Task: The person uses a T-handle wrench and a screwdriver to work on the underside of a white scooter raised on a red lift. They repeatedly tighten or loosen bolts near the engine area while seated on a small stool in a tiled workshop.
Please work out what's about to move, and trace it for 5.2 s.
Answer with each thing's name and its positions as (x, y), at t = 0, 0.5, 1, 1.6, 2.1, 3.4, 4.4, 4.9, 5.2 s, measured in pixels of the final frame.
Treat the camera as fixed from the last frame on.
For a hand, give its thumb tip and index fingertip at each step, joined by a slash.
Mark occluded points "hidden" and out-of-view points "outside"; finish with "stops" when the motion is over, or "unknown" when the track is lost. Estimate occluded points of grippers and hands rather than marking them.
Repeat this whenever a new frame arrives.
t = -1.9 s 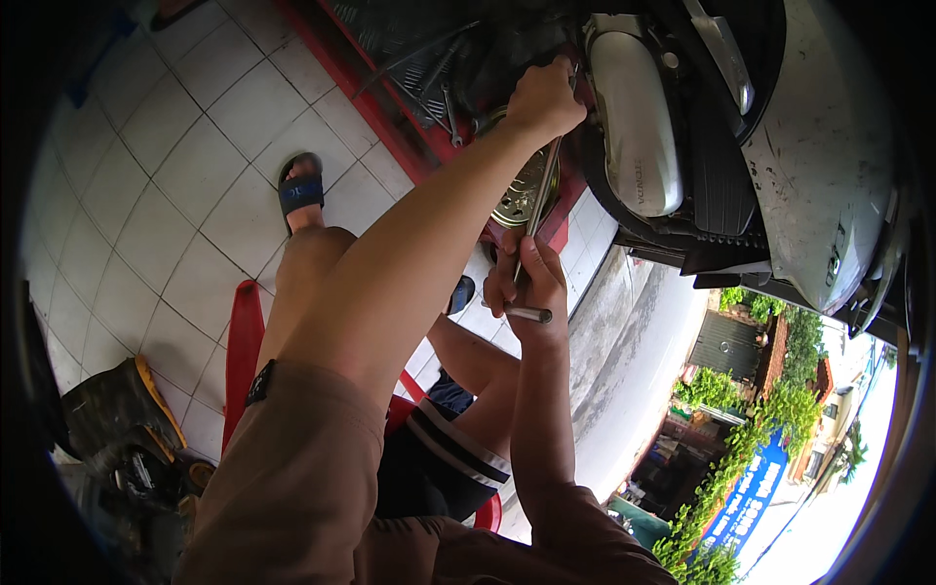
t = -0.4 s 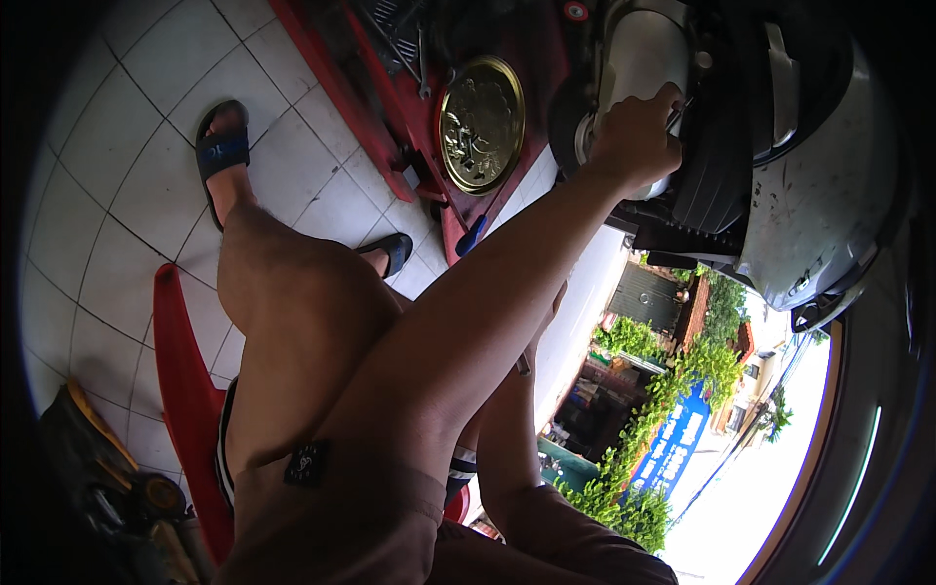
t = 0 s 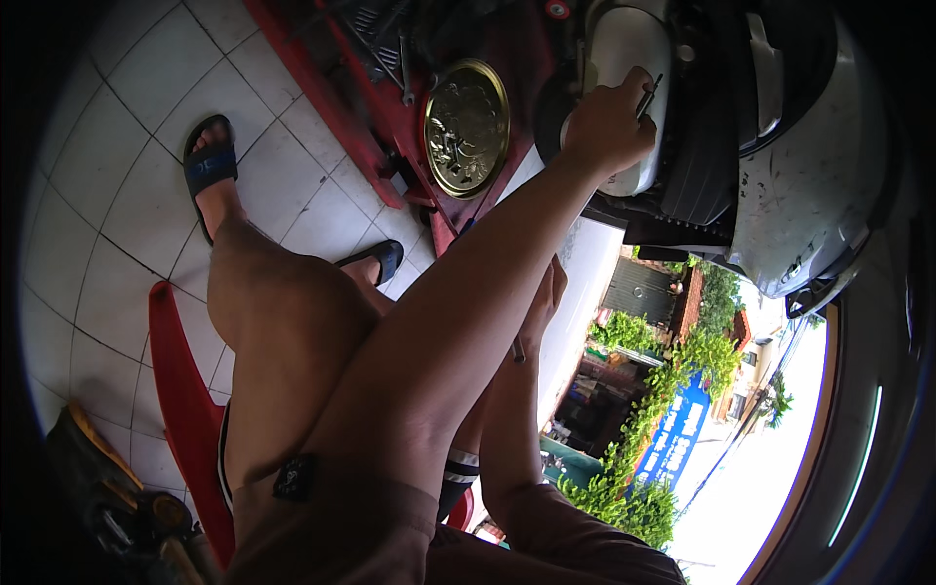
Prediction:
steel T-handle wrench: (518, 348) (603, 168) (601, 166) (631, 117) (641, 81) (687, 73) (688, 96) (707, 102) (713, 111)
left hand: (645, 120)/(641, 87) (670, 64)/(662, 23) (667, 70)/(660, 23) (620, 50)/(579, 74) (472, 123)/(460, 175) (594, 231)/(561, 108) (618, 249)/(620, 150) (643, 243)/(652, 108) (607, 256)/(649, 128)
right hand: (552, 250)/(521, 255) (604, 191)/(561, 179) (606, 179)/(568, 161) (632, 130)/(597, 131) (660, 99)/(647, 103) (690, 82)/(633, 45) (675, 94)/(636, 63) (696, 97)/(671, 65) (711, 105)/(682, 62)

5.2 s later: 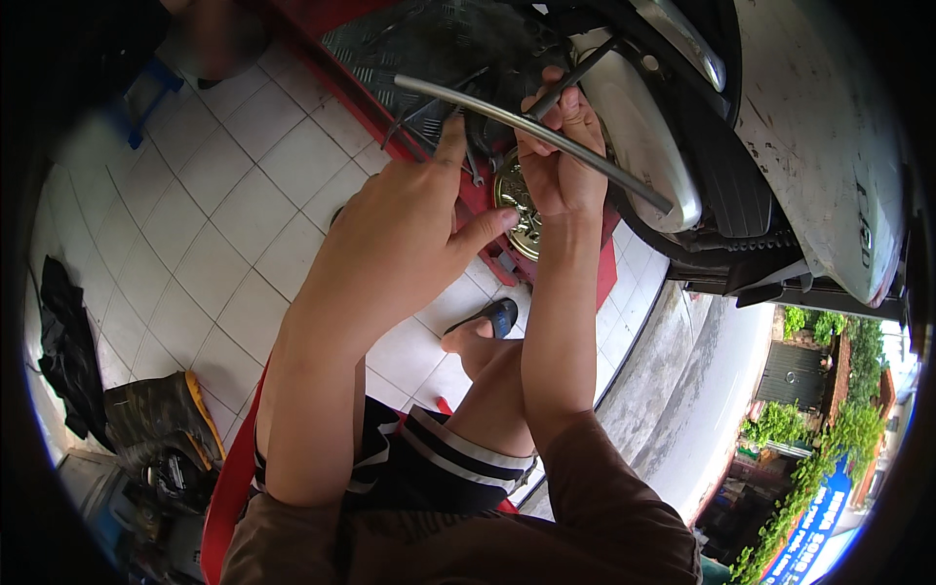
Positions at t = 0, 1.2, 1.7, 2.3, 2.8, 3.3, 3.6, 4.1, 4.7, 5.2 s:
steel T-handle wrench: (559, 88) (556, 80) (553, 104) (532, 86) (536, 77) (538, 74) (537, 69) (591, 82) (574, 322) (646, 474)
left hand: (496, 218)/(493, 127) (575, 222)/(546, 118) (511, 157)/(475, 156) (483, 115)/(478, 126) (528, 158)/(517, 76) (553, 121)/(525, 42) (569, 131)/(532, 33) (603, 218)/(595, 107) (442, 488)/(408, 459) (429, 532)/(428, 485)
right hand: (575, 85)/(546, 72) (564, 81)/(542, 72) (575, 90)/(543, 103) (538, 80)/(509, 87) (545, 80)/(523, 73) (541, 75)/(519, 71) (536, 75)/(513, 76) (574, 104)/(559, 115) (564, 367)/(556, 386) (612, 500)/(593, 509)

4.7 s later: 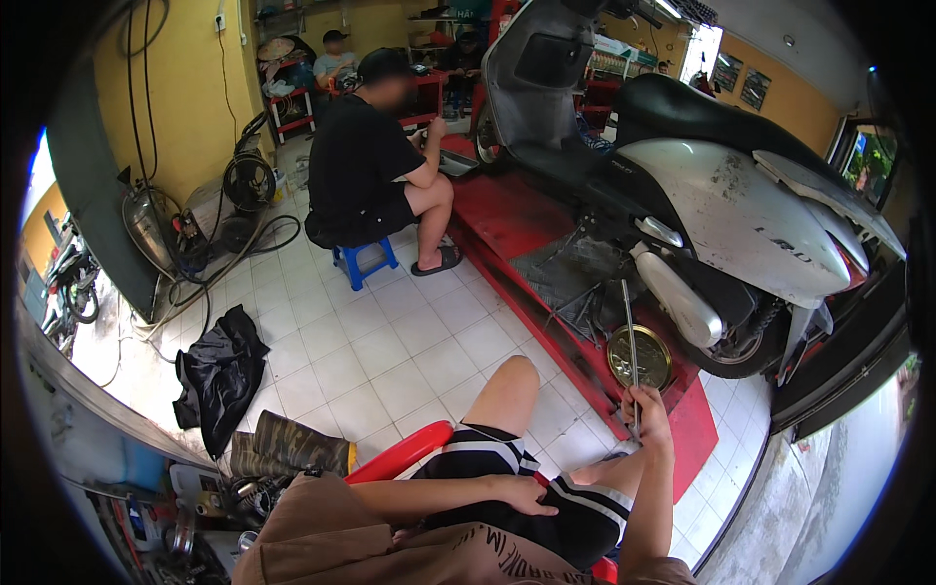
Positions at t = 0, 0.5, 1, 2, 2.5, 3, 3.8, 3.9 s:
steel T-handle wrench: (633, 358) (672, 397) (685, 422) (629, 375) (664, 379) (655, 377) (653, 367) (655, 364)
left hand: (557, 512)/(533, 503) (539, 533)/(546, 513) (556, 578)/(594, 561) (589, 428)/(585, 426) (624, 383)/(620, 381) (612, 354)/(613, 352) (617, 332)/(615, 330) (619, 316)/(619, 314)
right hand: (634, 386)/(632, 400) (665, 434)/(658, 453) (677, 454)/(670, 471) (632, 384)/(628, 379) (665, 390)/(660, 396) (662, 387)/(659, 399) (664, 378)/(663, 399) (666, 376)/(666, 397)

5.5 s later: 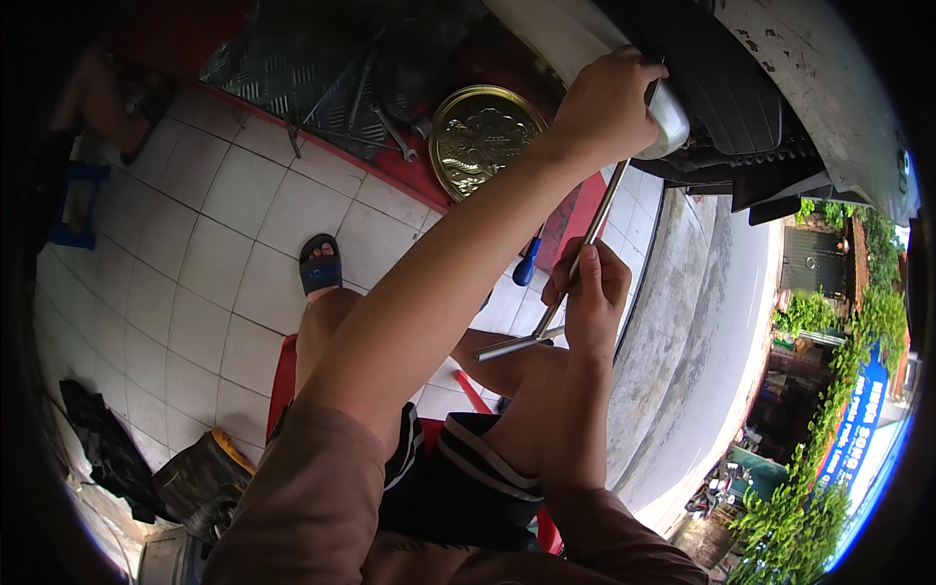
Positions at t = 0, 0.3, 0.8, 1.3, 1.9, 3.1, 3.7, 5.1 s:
steel T-handle wrench: (598, 222) (630, 218) (647, 214) (636, 183) (591, 167) (594, 176) (598, 168) (617, 183)
left hand: (630, 94)/(662, 71) (635, 93)/(663, 63) (634, 95)/(654, 61) (596, 149)/(607, 142) (557, 320)/(543, 334) (537, 359)/(533, 281) (534, 332)/(523, 268) (561, 377)/(543, 284)
right hand: (587, 243)/(559, 256) (624, 250)/(597, 270) (647, 242)/(618, 268) (654, 182)/(617, 194) (616, 144)/(596, 137) (527, 244)/(496, 237) (549, 209)/(516, 197) (551, 237)/(521, 213)

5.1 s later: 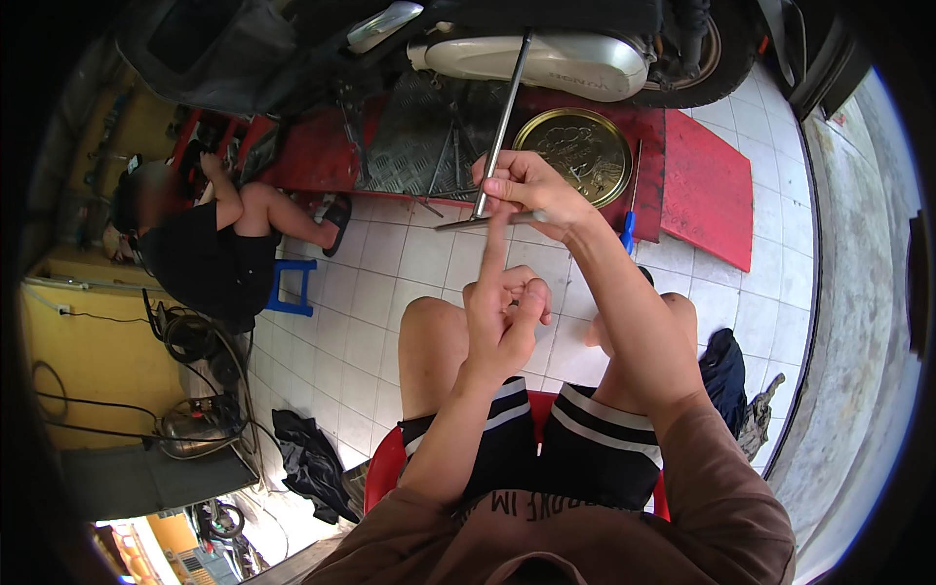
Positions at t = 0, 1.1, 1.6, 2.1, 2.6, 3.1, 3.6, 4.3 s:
steel T-handle wrench: (500, 132) (513, 127) (518, 125) (524, 129) (502, 125) (499, 123) (510, 165) (517, 197)
left hand: (532, 274)/(486, 211) (521, 275)/(509, 222) (515, 264)/(496, 202) (541, 281)/(522, 202) (472, 217)/(492, 202) (488, 206)/(445, 171) (520, 271)/(517, 250) (529, 502)/(530, 473)
right hand: (482, 183)/(476, 181) (508, 148)/(497, 151) (517, 138)/(504, 140) (521, 132)/(506, 133) (510, 139)/(488, 128) (508, 148)/(480, 129) (509, 168)/(493, 188) (518, 209)/(532, 226)

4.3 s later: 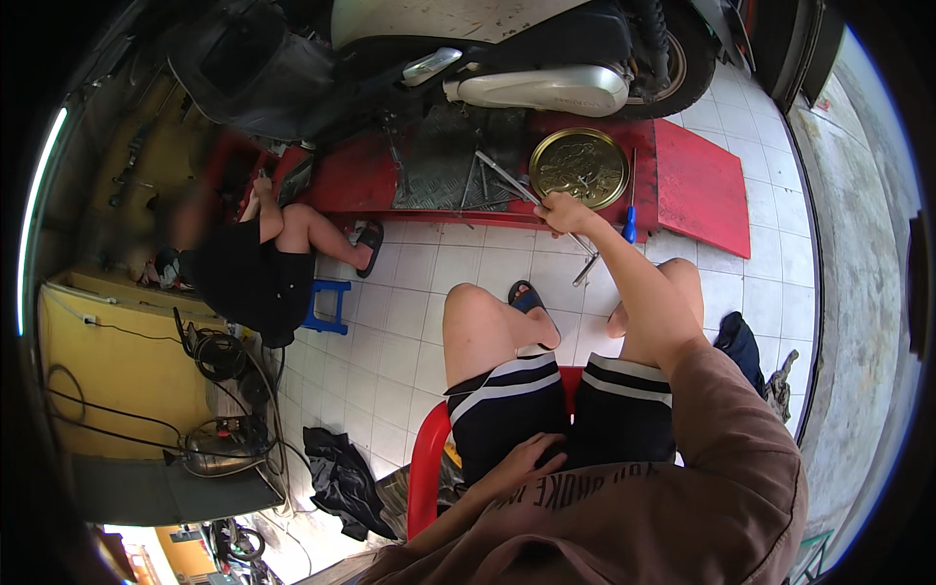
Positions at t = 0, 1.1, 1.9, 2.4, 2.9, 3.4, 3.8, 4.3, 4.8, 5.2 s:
steel T-handle wrench: (534, 200) (555, 427) (549, 422) (575, 442) (628, 445) (646, 481) (671, 480) (725, 416) (739, 297) (631, 140)
left hand: (566, 459)/(564, 435) (507, 489)/(511, 488) (477, 507)/(488, 514) (480, 483)/(490, 494) (518, 443)/(513, 463) (538, 440)/(521, 462) (560, 464)/(542, 466) (489, 474)/(484, 471) (530, 442)/(535, 430) (555, 251)/(554, 249)
right hand: (535, 210)/(547, 224) (564, 453)/(564, 449) (552, 454)/(548, 430) (575, 464)/(578, 424) (621, 477)/(637, 430) (637, 505)/(661, 459) (654, 513)/(671, 487) (706, 429)/(708, 427) (729, 321)/(718, 316) (630, 135)/(624, 172)

